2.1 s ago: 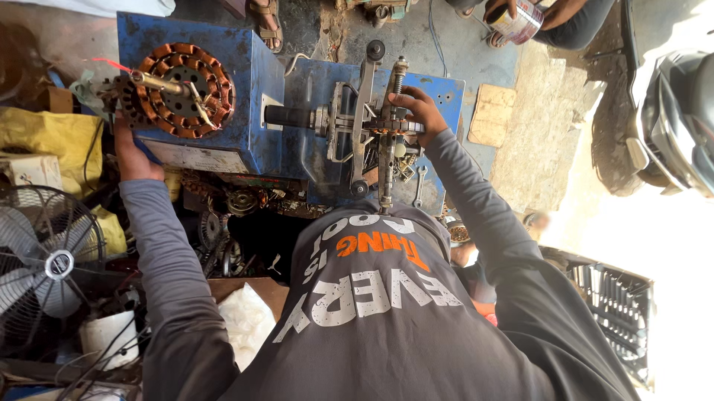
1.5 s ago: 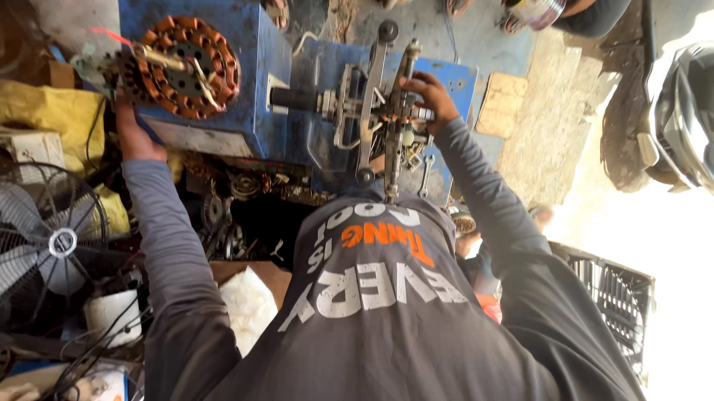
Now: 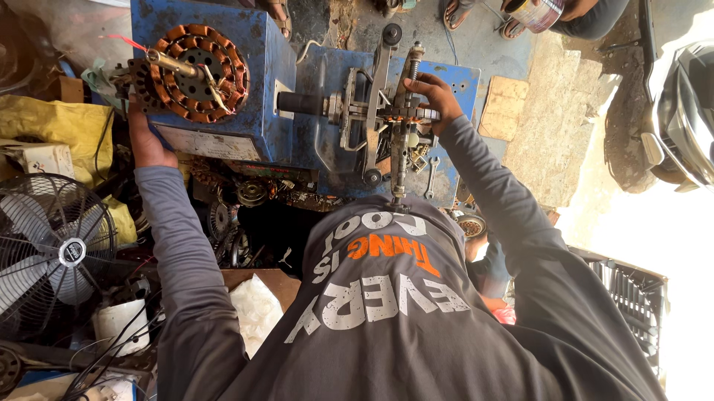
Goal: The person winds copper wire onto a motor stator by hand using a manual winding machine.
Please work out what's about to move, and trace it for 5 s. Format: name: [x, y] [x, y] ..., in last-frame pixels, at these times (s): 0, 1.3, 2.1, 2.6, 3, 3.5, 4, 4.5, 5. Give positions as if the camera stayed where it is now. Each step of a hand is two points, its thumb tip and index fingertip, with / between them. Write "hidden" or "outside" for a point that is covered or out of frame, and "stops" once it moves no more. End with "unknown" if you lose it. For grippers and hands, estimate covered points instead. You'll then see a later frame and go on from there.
partly wound motor stator on shaft: [407, 115] [406, 109] [405, 106] [404, 106] [426, 110] [427, 107] stops
left hand: [133, 102]/[142, 84] [132, 102]/[142, 86] [132, 100]/[139, 85] [134, 126]/[130, 113] [293, 184]/[293, 180] [391, 113]/[405, 84] [388, 86]/[396, 89] [410, 72]/[408, 80] [419, 87]/[424, 85]
right hand: [408, 80]/[411, 75] [408, 78]/[410, 71] [424, 74]/[422, 64] [387, 123]/[428, 105] [429, 128]/[458, 94] [445, 113]/[449, 99] [451, 113]/[451, 101] [453, 114]/[453, 101] [429, 115]/[424, 118]

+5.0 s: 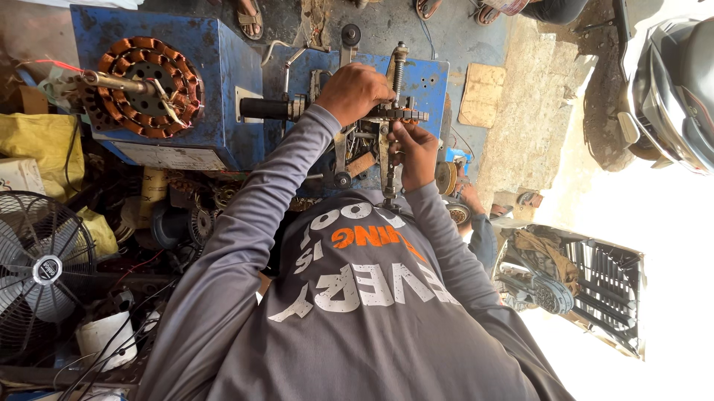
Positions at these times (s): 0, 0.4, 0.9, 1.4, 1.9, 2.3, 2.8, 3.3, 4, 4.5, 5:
left hand: [387, 98]/[392, 96] [388, 102]/[389, 94] [389, 97]/[384, 92] [365, 118]/[363, 107] [361, 162]/[368, 163] [381, 108]/[383, 101] [385, 113]/[383, 96] [384, 125]/[374, 116] [392, 98]/[381, 91] [385, 74]/[379, 77] [388, 62]/[379, 60]
right hand: [399, 126]/[395, 129] [396, 128]/[395, 129] [410, 118]/[418, 110] [398, 98]/[387, 110] [385, 142]/[379, 131] [383, 133]/[385, 129] [388, 136]/[386, 132] [387, 136]/[386, 131] [392, 136]/[391, 126] [435, 111]/[416, 109] [411, 119]/[425, 104]

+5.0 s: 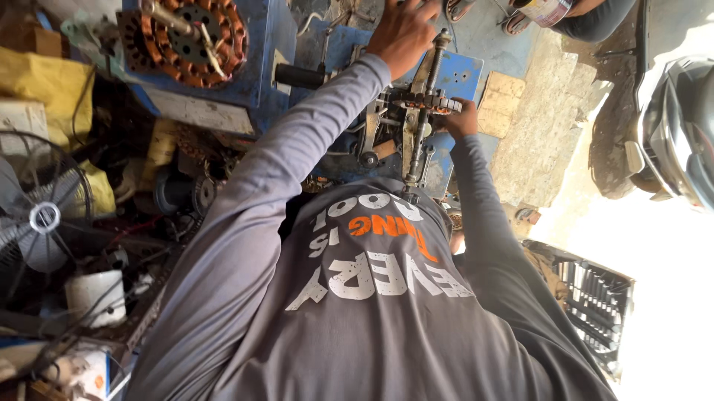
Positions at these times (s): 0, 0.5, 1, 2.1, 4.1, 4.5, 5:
partly wound motor stator on shaft: [426, 102] [417, 99] [421, 101] [415, 101] stops
left hand: [430, 42]/[422, 39] [418, 28]/[420, 25] [412, 33]/[414, 25] [421, 27]/[416, 22] [437, 45]/[440, 18] [75, 52]/[58, 29] [97, 60]/[106, 41]
right hand: [435, 108]/[450, 95] [450, 97]/[439, 87] [442, 97]/[423, 93] [433, 99]/[418, 94] [444, 73]/[423, 73] [469, 43]/[449, 62] [464, 43]/[449, 62]

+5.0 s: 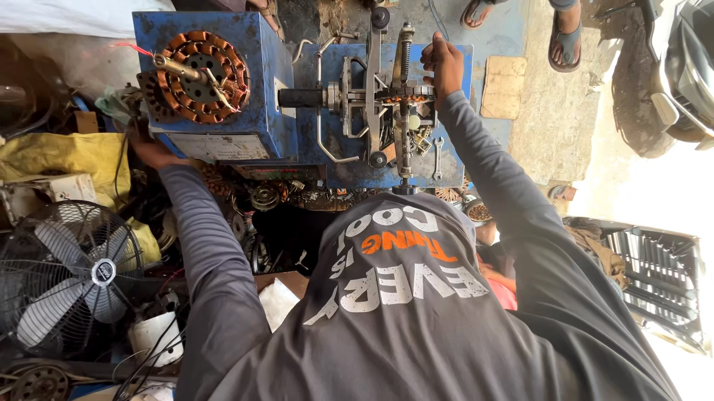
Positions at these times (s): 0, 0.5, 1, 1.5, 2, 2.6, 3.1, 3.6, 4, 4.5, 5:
left hand: [124, 124]/[129, 107] [143, 104]/[142, 95] [166, 159]/[148, 167] [308, 170]/[325, 167] [297, 172]/[308, 169] [314, 168]/[315, 165] [316, 169]/[319, 163] [316, 166]/[313, 164] [296, 174]/[298, 172] [143, 148]/[145, 138] [141, 118]/[152, 103]
right hand: [439, 33]/[430, 54] [437, 34]/[427, 55] [422, 43]/[418, 53] [402, 65]/[409, 60] [401, 67]/[409, 60] [402, 68]/[410, 64] [404, 65]/[410, 63] [404, 65]/[409, 60] stops

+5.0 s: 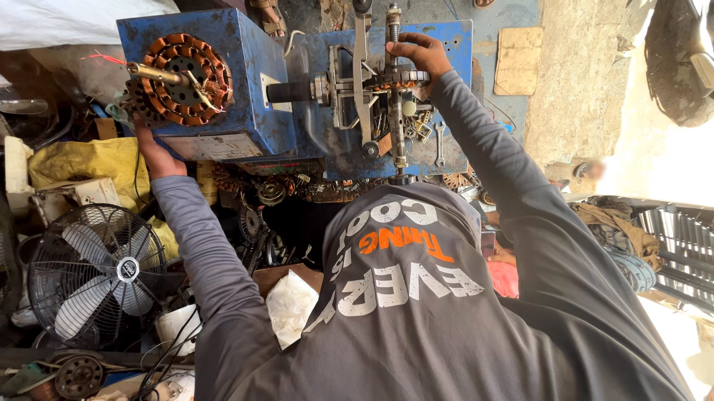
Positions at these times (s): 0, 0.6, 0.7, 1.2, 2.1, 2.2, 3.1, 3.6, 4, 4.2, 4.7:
partly wound motor stator on shaft: [398, 81] [398, 83] [398, 83] [398, 85] [401, 94] [403, 93] [403, 99] [385, 95] stops
left hand: [136, 122]/[146, 106] [137, 122]/[148, 106] [137, 123]/[148, 106] [139, 124]/[152, 109] [144, 125]/[159, 115] [142, 124]/[158, 115] [143, 132]/[152, 116] [142, 133]/[151, 118] stops
right hand: [393, 49]/[396, 38] [393, 50]/[397, 37] [392, 50]/[397, 37] [391, 55]/[396, 45] [397, 60]/[404, 48] [397, 60]/[404, 49] [398, 60]/[406, 49] [370, 102]/[397, 62] [387, 106]/[395, 66] [371, 103]/[394, 64] [377, 103]/[395, 69]

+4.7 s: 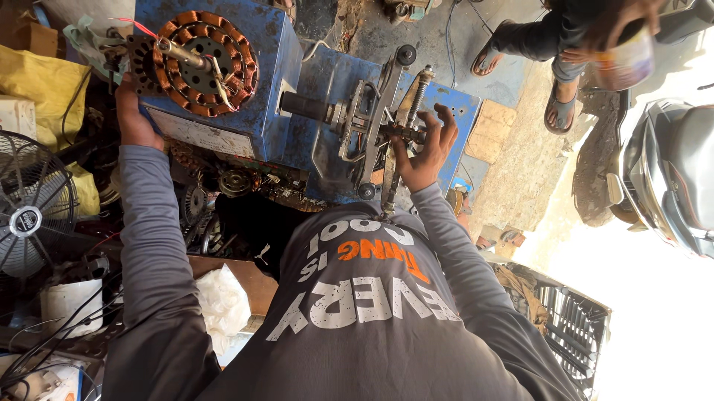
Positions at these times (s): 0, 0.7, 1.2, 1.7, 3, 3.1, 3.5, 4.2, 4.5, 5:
left hand: [124, 80]/[137, 68] [126, 76]/[138, 62] [125, 77]/[138, 60] [125, 76]/[140, 58] [123, 78]/[135, 57] [121, 76]/[134, 56] [123, 73]/[135, 56] [126, 67]/[142, 52] [128, 66]/[146, 54] [128, 67]/[146, 57]
right hand: [393, 137]/[422, 114] [466, 95]/[454, 94] [432, 98]/[426, 98] [416, 104]/[418, 97] [413, 100]/[418, 90] stops

